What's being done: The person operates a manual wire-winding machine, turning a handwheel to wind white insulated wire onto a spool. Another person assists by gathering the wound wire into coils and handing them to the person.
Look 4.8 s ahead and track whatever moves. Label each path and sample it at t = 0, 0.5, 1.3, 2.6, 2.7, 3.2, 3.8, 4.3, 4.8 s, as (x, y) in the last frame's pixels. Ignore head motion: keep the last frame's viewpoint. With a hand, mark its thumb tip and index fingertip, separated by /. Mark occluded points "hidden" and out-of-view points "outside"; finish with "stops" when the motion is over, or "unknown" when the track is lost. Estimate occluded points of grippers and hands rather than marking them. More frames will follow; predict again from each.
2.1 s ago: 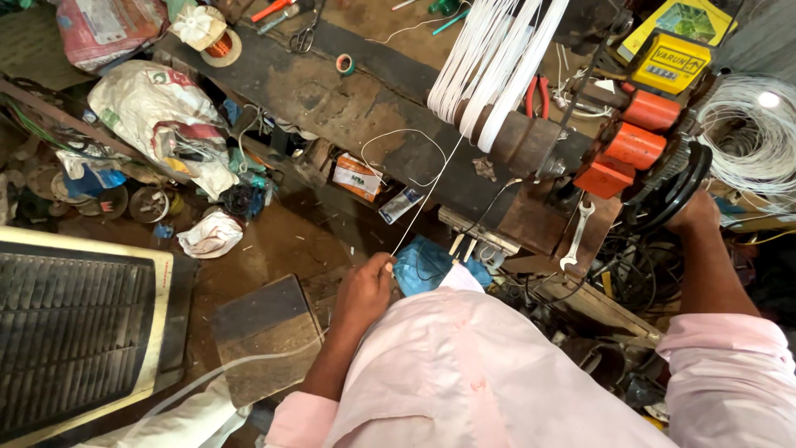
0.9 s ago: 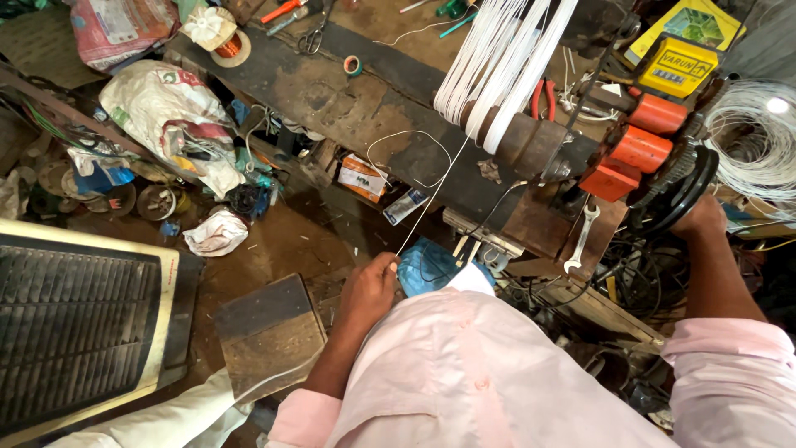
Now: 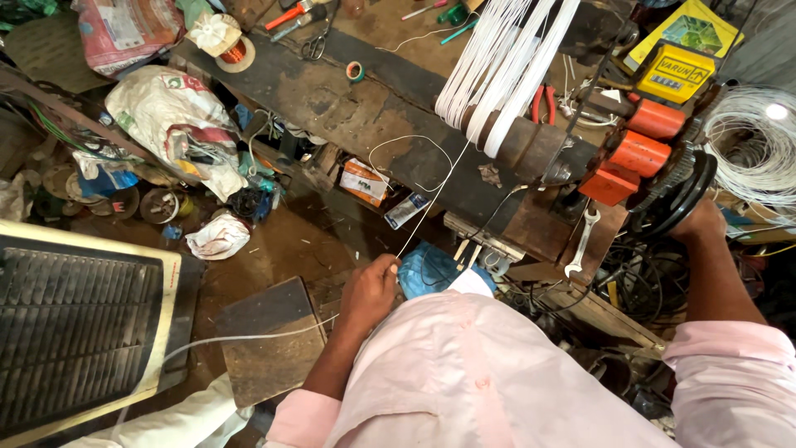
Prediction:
black handwheel with crank: (678, 197) (683, 196) (684, 198) (712, 191) (709, 193) (702, 204) (694, 206) (688, 212) (685, 205)
stepped spool wound with white wire: (525, 81) (530, 79) (530, 80) (564, 36) (553, 48) (542, 84) (536, 87) (524, 84) (528, 79)
white insulated wire strand: (427, 210) (434, 210) (433, 212) (438, 202) (438, 196) (453, 183) (454, 183) (447, 189) (444, 188)
left hand: (396, 266)/(399, 261) (402, 267)/(404, 263) (400, 270)/(403, 265) (404, 267)/(409, 258) (402, 265)/(407, 251) (419, 247)/(424, 234) (422, 240)/(428, 229) (422, 238)/(427, 227) (415, 243)/(420, 234)
right hand: (650, 210)/(670, 193) (654, 210)/(675, 193) (656, 215)/(686, 202) (675, 220)/(720, 225) (673, 223)/(713, 229) (683, 231)/(721, 233) (708, 206)/(735, 206) (714, 189)/(733, 180) (701, 184)/(724, 190)

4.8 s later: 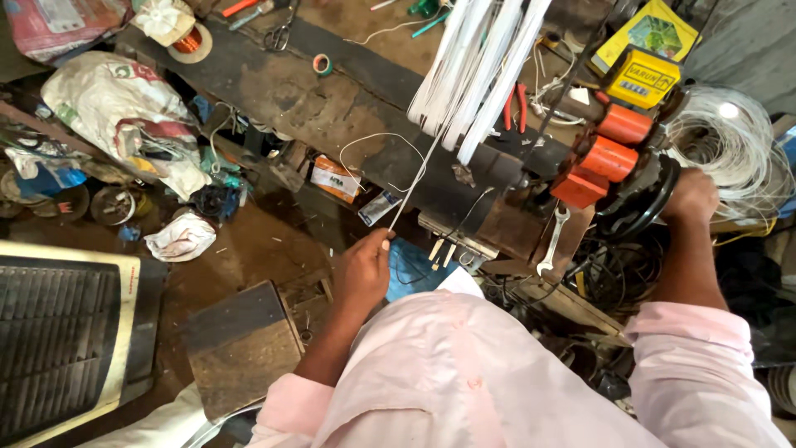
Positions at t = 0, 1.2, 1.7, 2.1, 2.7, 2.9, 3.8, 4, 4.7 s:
stepped spool wound with white wire: (495, 77) (491, 77) (495, 66) (497, 84) (495, 59) (493, 78) (496, 70) (493, 82) (490, 81)
white insulated wire strand: (413, 187) (406, 208) (410, 198) (414, 197) (409, 194) (411, 192) (411, 189) (408, 195) (409, 204)
left hand: (385, 242)/(390, 232) (379, 264)/(385, 252) (382, 258)/(387, 245) (383, 257)/(387, 244) (380, 253)/(386, 239) (381, 248)/(386, 236) (381, 250)/(385, 235) (378, 253)/(383, 240) (382, 261)/(387, 252)
right hand: (656, 178)/(676, 183) (606, 221)/(639, 226) (620, 227)/(645, 227) (626, 226)/(648, 225) (638, 215)/(661, 214) (642, 210)/(667, 209) (656, 181)/(674, 178) (654, 171)/(673, 172) (643, 179)/(668, 183)

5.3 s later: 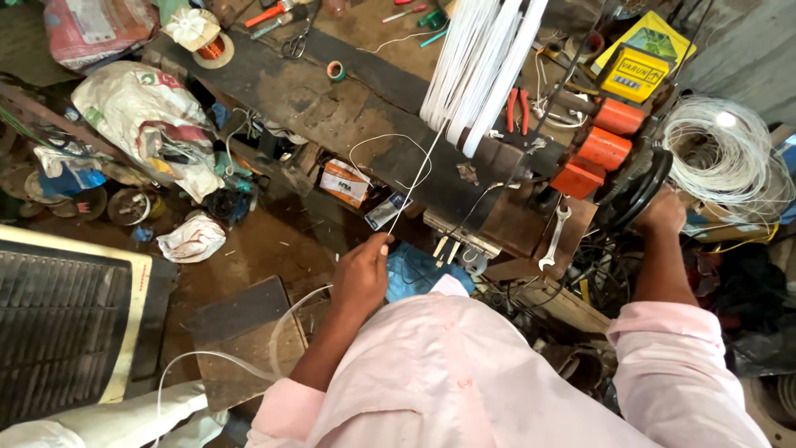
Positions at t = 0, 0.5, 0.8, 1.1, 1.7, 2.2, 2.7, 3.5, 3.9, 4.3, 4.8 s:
stepped spool wound with white wire: (500, 72) (507, 66) (512, 53) (505, 76) (500, 85) (493, 89) (506, 77) (504, 81) (513, 60) (498, 81) (502, 74)
white insulated wire strand: (410, 189) (413, 192) (420, 184) (424, 177) (426, 171) (428, 167) (427, 167) (416, 177) (411, 183) (410, 192) (412, 181)
left hand: (385, 245)/(389, 235) (386, 248)/(391, 240) (392, 243)/(397, 233) (397, 231)/(402, 222) (401, 216)/(406, 210) (405, 213)/(410, 206) (398, 220)/(402, 208) (386, 236)/(391, 221) (381, 244)/(385, 232) (379, 252)/(384, 239) (382, 234)/(388, 222)
right hand: (624, 197)/(649, 192) (613, 216)/(646, 214) (619, 221)/(649, 220) (634, 221)/(656, 217) (658, 192)/(679, 196) (666, 177)/(684, 176) (656, 173)/(676, 174) (628, 196)/(652, 195) (622, 216)/(650, 212) (616, 215)/(651, 220) (628, 220)/(654, 218)

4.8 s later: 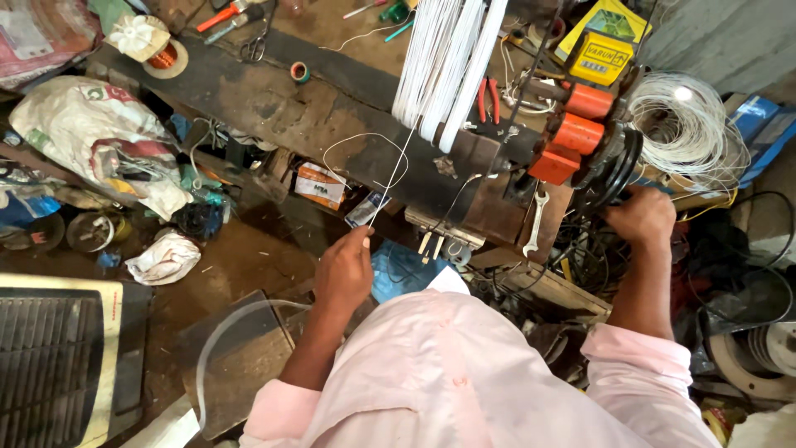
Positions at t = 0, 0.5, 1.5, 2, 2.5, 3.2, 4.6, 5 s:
stepped spool wound with white wire: (466, 68) (464, 58) (467, 84) (466, 85) (479, 49) (468, 71) (472, 65) (471, 56)
white insulated wire strand: (389, 184) (396, 161) (408, 162) (406, 162) (399, 176) (402, 178) (394, 182) (396, 182)
left hand: (364, 240)/(370, 227) (377, 218)/(380, 203) (391, 215)/(394, 201) (386, 221)/(389, 209) (377, 235)/(382, 223) (379, 231)/(384, 221) (374, 237)/(378, 227) (375, 241)/(379, 231)
right hand: (597, 202)/(620, 197) (613, 198)/(633, 185) (624, 151)/(642, 146) (609, 155)/(625, 158) (591, 194)/(614, 194) (607, 198)/(629, 190) (616, 151)/(640, 151) (605, 164)/(626, 163)

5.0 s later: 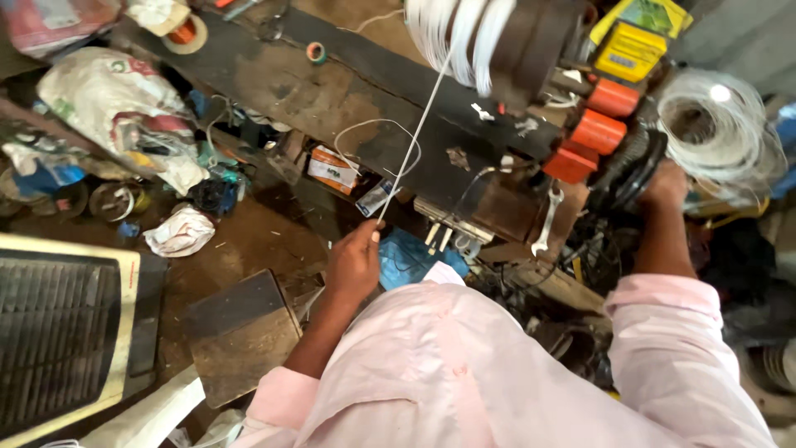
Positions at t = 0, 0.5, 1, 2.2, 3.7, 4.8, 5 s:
stepped spool wound with white wire: (491, 44) (491, 42) (489, 39) (478, 50) (479, 53) (473, 71) (479, 58)
white insulated wire strand: (400, 174) (398, 179) (395, 170) (406, 146) (413, 153) (366, 239) (368, 248)
left hand: (375, 233)/(380, 222) (375, 236)/(379, 224) (370, 227)/(375, 216) (384, 203)/(390, 193) (391, 207)/(397, 197) (337, 296)/(337, 290) (333, 314)/(330, 309)
right hand: (624, 166)/(647, 166) (609, 197)/(634, 197) (609, 205)/(633, 203) (657, 174)/(667, 160) (650, 156)/(664, 163) (637, 178)/(658, 182) (640, 195)/(664, 175)

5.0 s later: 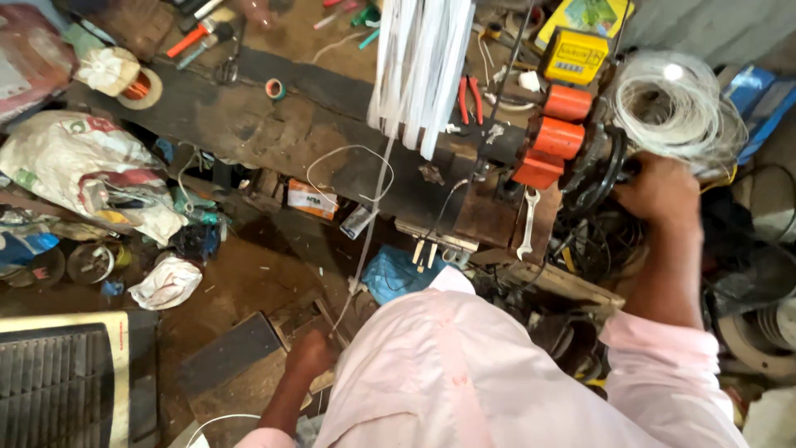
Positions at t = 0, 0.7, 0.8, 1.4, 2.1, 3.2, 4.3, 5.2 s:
black handwheel with crank: (598, 172) (601, 167) (600, 167) (600, 165) (592, 155) (606, 160) (620, 172) (624, 162)
stepped spool wound with white wire: (438, 72) (435, 69) (435, 73) (451, 85) (457, 77) (431, 56) (452, 70) (469, 72)
white insulated wire strand: (357, 276) (356, 311) (375, 275) (381, 149) (383, 132) (372, 162) (375, 188) (367, 199)
left hand: (332, 350)/(328, 345) (314, 417)/(317, 405) (306, 383)/(309, 366) (364, 184)/(378, 181) (369, 174)/(378, 164) (365, 216)/(367, 207) (365, 240)/(369, 231) (350, 256)/(351, 245)
right hand: (615, 187)/(635, 164) (405, 112)/(399, 99) (405, 117)/(399, 104) (428, 164)/(420, 133) (425, 104)/(429, 68) (625, 14)/(623, 24) (648, 187)/(661, 175) (599, 147)/(619, 147)

